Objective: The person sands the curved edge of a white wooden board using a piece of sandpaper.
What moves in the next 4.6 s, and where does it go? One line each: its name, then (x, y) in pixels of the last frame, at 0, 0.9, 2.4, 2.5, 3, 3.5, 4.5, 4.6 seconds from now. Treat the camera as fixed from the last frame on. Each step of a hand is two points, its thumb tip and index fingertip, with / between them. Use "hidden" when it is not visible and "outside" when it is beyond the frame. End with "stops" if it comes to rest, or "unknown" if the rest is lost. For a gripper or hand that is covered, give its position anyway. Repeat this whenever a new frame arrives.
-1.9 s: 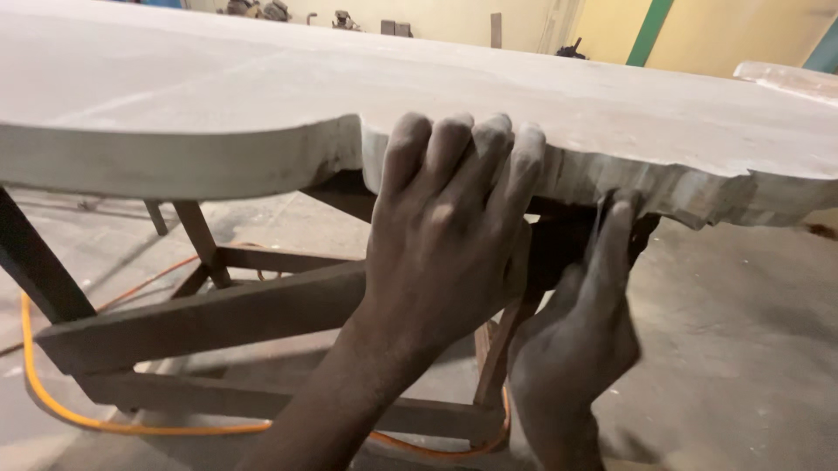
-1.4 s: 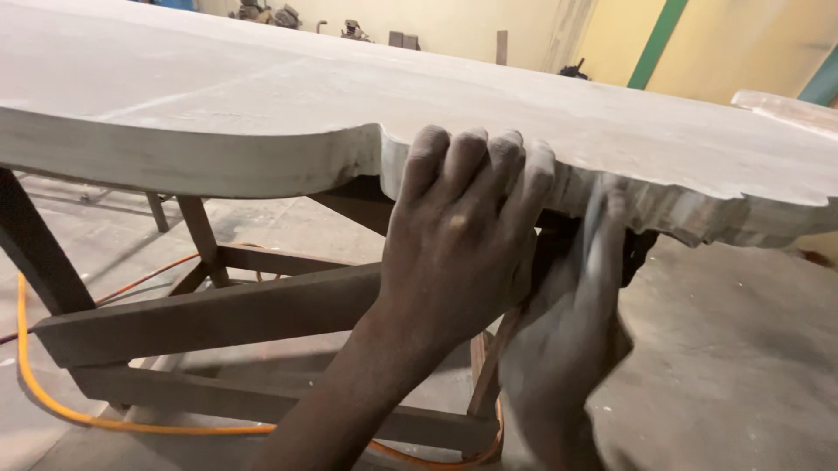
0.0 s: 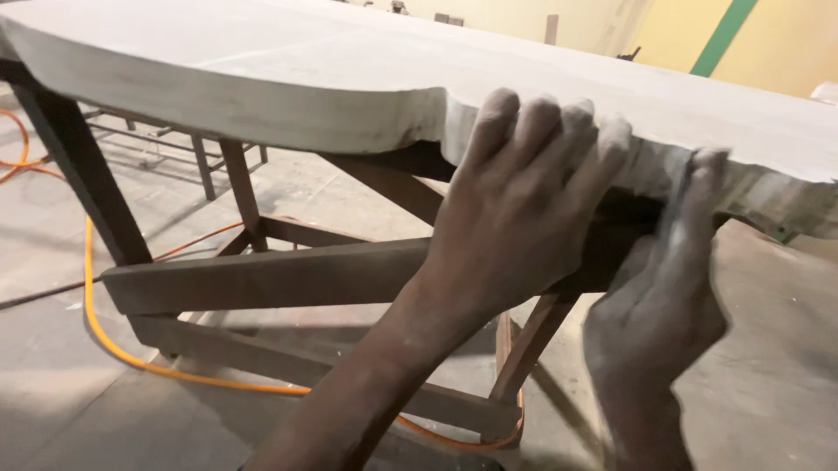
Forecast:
folded dark gray sandpaper: (680, 196) (673, 247) (641, 111) (616, 169) (619, 166) (604, 176) (573, 198) (598, 166)
left hand: (581, 175)/(613, 122) (588, 174)/(608, 110) (554, 183)/(598, 106) (555, 178)/(601, 105) (577, 179)/(598, 98) (553, 179)/(604, 92) (538, 196)/(587, 95) (543, 200)/(585, 92)
right hand: (663, 234)/(702, 182) (654, 275)/(708, 231) (536, 188)/(624, 145) (543, 214)/(606, 173) (571, 192)/(627, 138) (594, 259)/(608, 232) (522, 201)/(604, 142) (536, 202)/(617, 142)

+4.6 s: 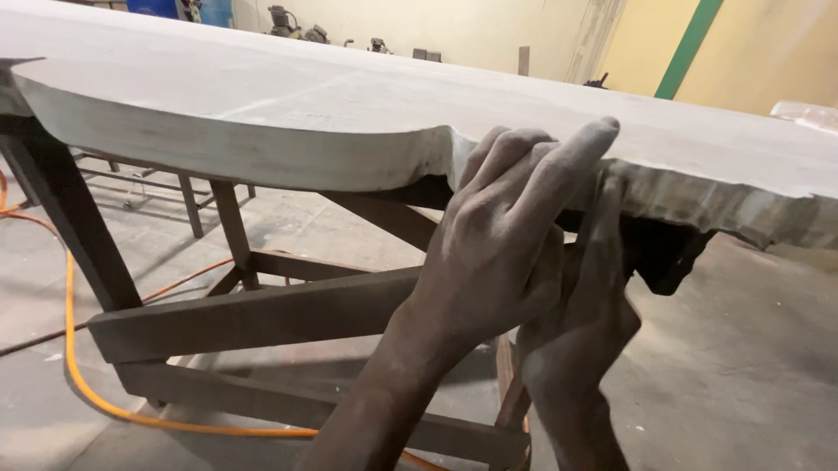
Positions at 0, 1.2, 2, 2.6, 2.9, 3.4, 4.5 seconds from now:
folded dark gray sandpaper: (602, 194) (652, 246) (603, 199) (565, 217) (555, 254) (590, 163) (566, 208)
left hand: (556, 229)/(594, 131) (542, 224)/(603, 131) (538, 222)/(596, 135) (530, 213)/(554, 125) (527, 208)/(556, 136) (520, 213)/(548, 138) (532, 209)/(534, 133)
right hand: (546, 229)/(617, 171) (621, 288)/(648, 235) (576, 267)/(617, 209) (549, 235)/(584, 177) (583, 269)/(597, 221) (596, 214)/(591, 157) (563, 259)/(592, 209)

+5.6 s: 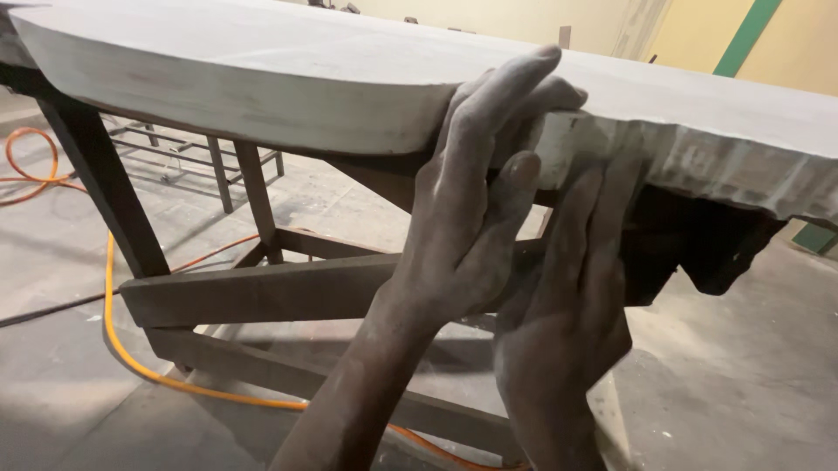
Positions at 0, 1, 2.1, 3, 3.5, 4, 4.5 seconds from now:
folded dark gray sandpaper: (596, 160) (650, 125) (581, 155) (578, 306) (625, 179) (634, 161) (588, 284)
left hand: (530, 153)/(525, 89) (533, 165)/(528, 82) (527, 170)/(509, 70) (520, 195)/(497, 44) (504, 190)/(482, 57) (482, 179)/(473, 64) (483, 177)/(466, 63)
right hand: (536, 214)/(595, 162) (590, 213)/(618, 138) (541, 258)/(638, 158) (531, 333)/(603, 243) (521, 242)/(593, 168) (608, 147)/(612, 138) (552, 267)/(564, 265)

